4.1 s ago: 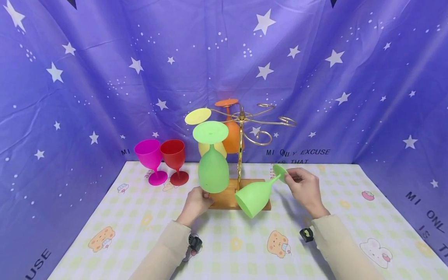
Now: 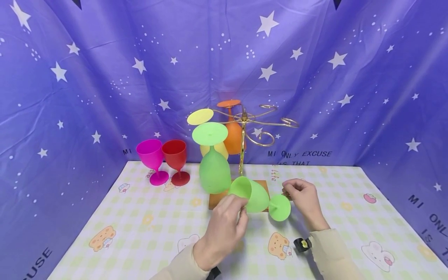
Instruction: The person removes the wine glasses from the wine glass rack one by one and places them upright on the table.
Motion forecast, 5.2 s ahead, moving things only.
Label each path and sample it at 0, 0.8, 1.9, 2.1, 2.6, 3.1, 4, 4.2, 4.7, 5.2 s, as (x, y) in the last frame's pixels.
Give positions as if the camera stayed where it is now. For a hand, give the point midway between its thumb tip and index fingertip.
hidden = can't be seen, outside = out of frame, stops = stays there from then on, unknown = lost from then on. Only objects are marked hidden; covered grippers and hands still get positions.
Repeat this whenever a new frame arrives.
green plastic wine glass: (256, 198) (249, 202) (236, 206) (233, 209) (214, 211) (203, 208) (184, 197) (180, 192) (177, 185) (171, 182)
left hand: (252, 207) (248, 208) (237, 212) (234, 214) (216, 214) (205, 210) (185, 193) (180, 188) (175, 181) (169, 175)
right hand: (290, 185) (281, 191) (275, 196) (274, 197) (274, 200) stops

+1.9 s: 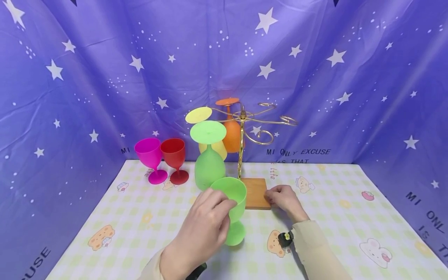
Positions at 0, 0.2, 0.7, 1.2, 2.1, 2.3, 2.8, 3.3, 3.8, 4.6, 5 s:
green plastic wine glass: (234, 205) (232, 208) (211, 211) (202, 208) (183, 197) (180, 192) (178, 185) (171, 181) (165, 180) (162, 175) (162, 174)
left hand: (236, 210) (233, 213) (215, 213) (203, 209) (183, 192) (179, 187) (174, 180) (168, 174) (164, 172) (161, 168) (160, 168)

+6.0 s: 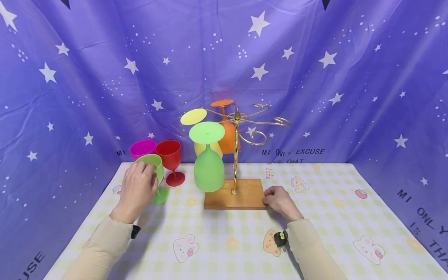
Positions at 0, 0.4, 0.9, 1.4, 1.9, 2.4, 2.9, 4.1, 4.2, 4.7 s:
left hand: (159, 172) (161, 171) (168, 169) (181, 164) (189, 155) (198, 147) (206, 143) (212, 144) (212, 144) (216, 145)

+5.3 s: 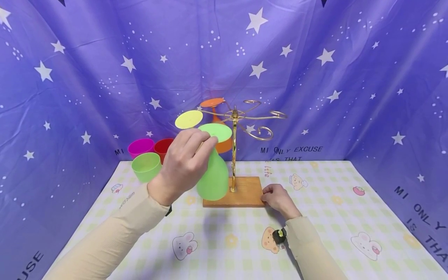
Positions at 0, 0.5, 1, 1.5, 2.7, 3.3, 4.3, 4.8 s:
green plastic wine glass: (213, 166) (212, 162) (209, 164) (205, 161) (218, 155) (227, 159) (237, 175) (235, 183)
left hand: (217, 140) (213, 133) (209, 133) (204, 131) (217, 120) (234, 127) (239, 146) (232, 153)

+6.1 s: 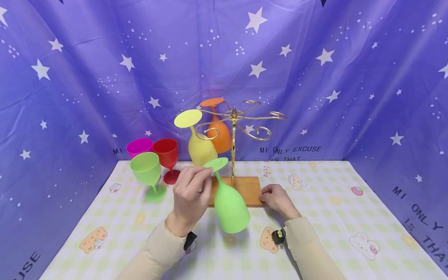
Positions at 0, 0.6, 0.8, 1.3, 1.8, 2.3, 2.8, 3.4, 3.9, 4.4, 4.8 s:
green plastic wine glass: (228, 198) (226, 199) (226, 199) (224, 196) (224, 193) (224, 190) (225, 183) (233, 176) (239, 174) (244, 179) (248, 180)
left hand: (216, 171) (207, 173) (206, 173) (200, 171) (196, 169) (193, 168) (191, 168) (198, 174) (204, 177) stops
right hand: (268, 197) (265, 193) (264, 189) (262, 182) (259, 189) (258, 194) (252, 192) (261, 182) (268, 177) (271, 176) (273, 176)

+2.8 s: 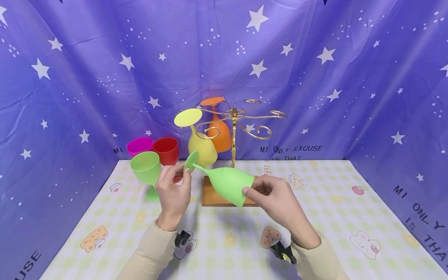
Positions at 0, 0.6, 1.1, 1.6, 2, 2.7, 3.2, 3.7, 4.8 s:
green plastic wine glass: (225, 183) (233, 175) (240, 174) (244, 178) (248, 179) (254, 180) (259, 179) (261, 179) (268, 181)
left hand: (191, 168) (199, 174) (204, 177) (204, 177) (207, 178) (211, 190) (210, 194) (209, 197) (208, 200)
right hand: (252, 192) (262, 182) (269, 177) (271, 176) (274, 176) (277, 177) (279, 175) (280, 175) (283, 171)

